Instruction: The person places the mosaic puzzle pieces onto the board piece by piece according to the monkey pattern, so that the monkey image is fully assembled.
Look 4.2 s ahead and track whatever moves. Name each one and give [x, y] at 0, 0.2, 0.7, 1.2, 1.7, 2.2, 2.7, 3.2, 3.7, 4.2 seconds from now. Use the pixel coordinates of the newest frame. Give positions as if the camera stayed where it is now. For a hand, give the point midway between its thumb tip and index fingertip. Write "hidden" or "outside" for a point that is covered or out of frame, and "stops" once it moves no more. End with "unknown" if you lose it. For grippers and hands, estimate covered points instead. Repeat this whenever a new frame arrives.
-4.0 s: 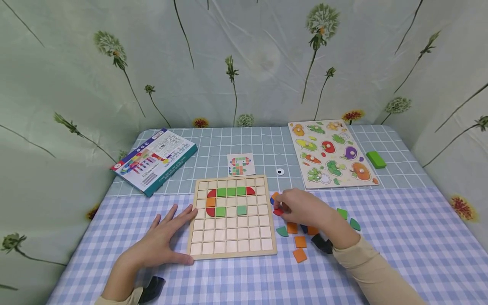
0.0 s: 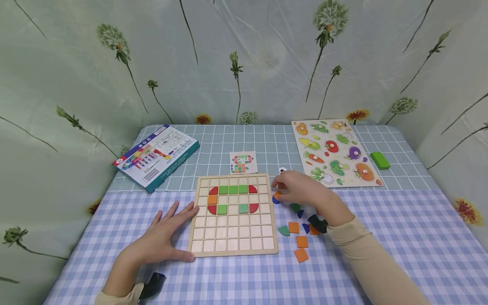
orange square tile: [278, 196] [278, 196] [279, 196] [278, 196] [269, 191] [258, 194] [255, 197] stops
right hand: [272, 196] [277, 197] [276, 200] [277, 199] [268, 194] [256, 196] [251, 198] [252, 201] [251, 201] [259, 184]

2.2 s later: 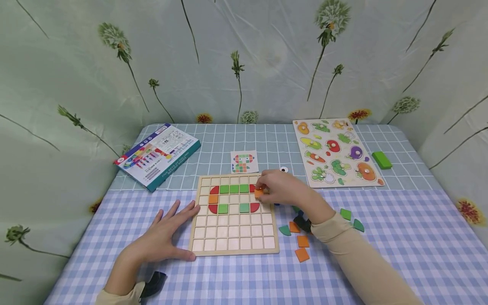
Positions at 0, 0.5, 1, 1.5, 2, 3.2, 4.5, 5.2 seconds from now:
round white eye tile: [284, 169] [284, 169] [284, 169] [284, 169] hidden [283, 170] [247, 181] [226, 194]
right hand: [257, 195] [252, 197] [253, 201] [252, 201] [260, 184] [281, 172] [243, 184] [224, 198]

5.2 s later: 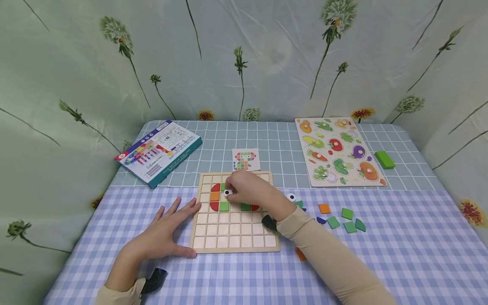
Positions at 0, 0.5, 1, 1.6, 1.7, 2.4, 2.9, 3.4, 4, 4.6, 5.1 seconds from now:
right hand: [225, 196] [222, 199] [222, 199] [223, 199] [223, 199] [225, 198] [271, 190] [288, 200] stops

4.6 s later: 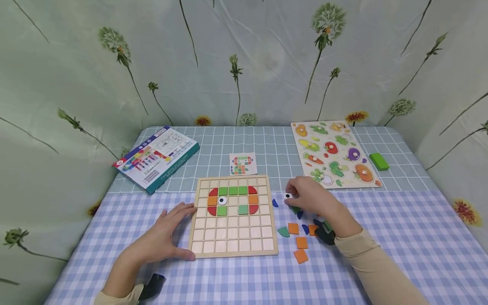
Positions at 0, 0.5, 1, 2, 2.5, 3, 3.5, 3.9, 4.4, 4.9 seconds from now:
round white eye tile: [288, 196] [288, 195] [288, 195] [248, 197] [243, 199] stops
right hand: [285, 200] [285, 199] [285, 199] [247, 200] [241, 201] [241, 202] [240, 202] [245, 195] [267, 199] [275, 205]

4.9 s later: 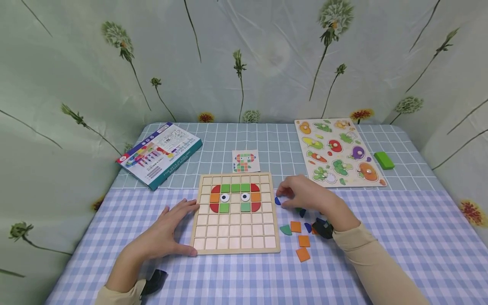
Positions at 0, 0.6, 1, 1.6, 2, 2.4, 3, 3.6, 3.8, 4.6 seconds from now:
blue semicircle tile: [278, 202] [278, 201] [280, 196] [239, 189] [216, 194] [206, 196] stops
right hand: [278, 204] [277, 205] [278, 200] [239, 194] [216, 197] [206, 199] [204, 201] [202, 200] [203, 200] [209, 197]

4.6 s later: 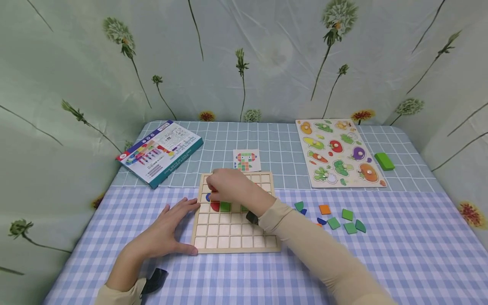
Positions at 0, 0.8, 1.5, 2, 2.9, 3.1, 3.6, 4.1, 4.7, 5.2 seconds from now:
right hand: [210, 196] [284, 201] [301, 219] [297, 220] [294, 219] stops

